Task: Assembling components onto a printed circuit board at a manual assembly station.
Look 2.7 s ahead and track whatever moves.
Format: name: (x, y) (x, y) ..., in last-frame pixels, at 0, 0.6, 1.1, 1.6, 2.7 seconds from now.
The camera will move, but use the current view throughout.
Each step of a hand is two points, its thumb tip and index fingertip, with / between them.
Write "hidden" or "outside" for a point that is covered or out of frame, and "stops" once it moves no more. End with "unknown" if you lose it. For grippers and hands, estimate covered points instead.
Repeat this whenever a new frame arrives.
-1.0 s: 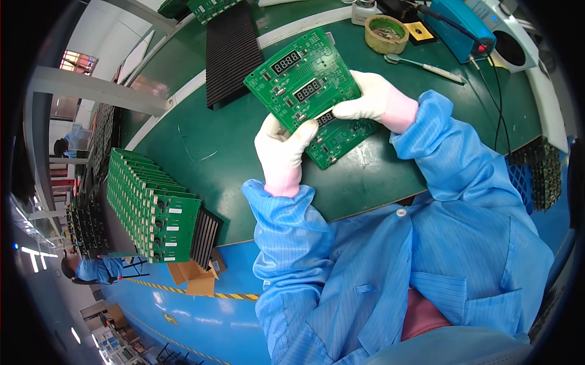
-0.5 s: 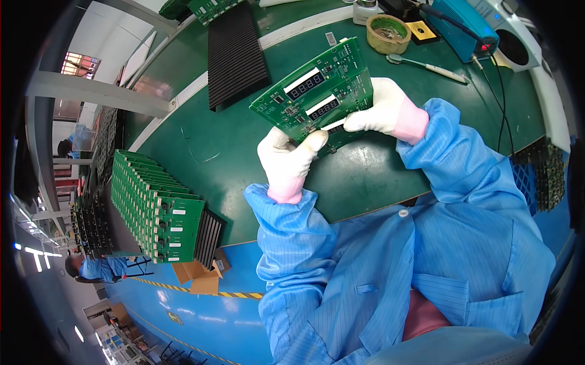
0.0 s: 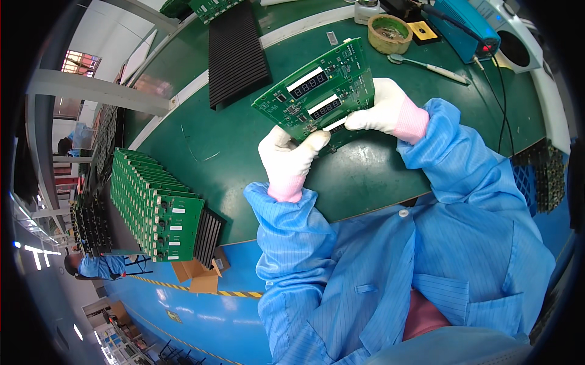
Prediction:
green circuit board panel with two digit displays: (316, 93) (317, 91) (318, 91) (313, 83) (304, 101)
right hand: (346, 128)/(340, 104) (348, 125)/(341, 105) (348, 125)/(340, 105) (342, 121)/(335, 99) (333, 95)/(322, 97)

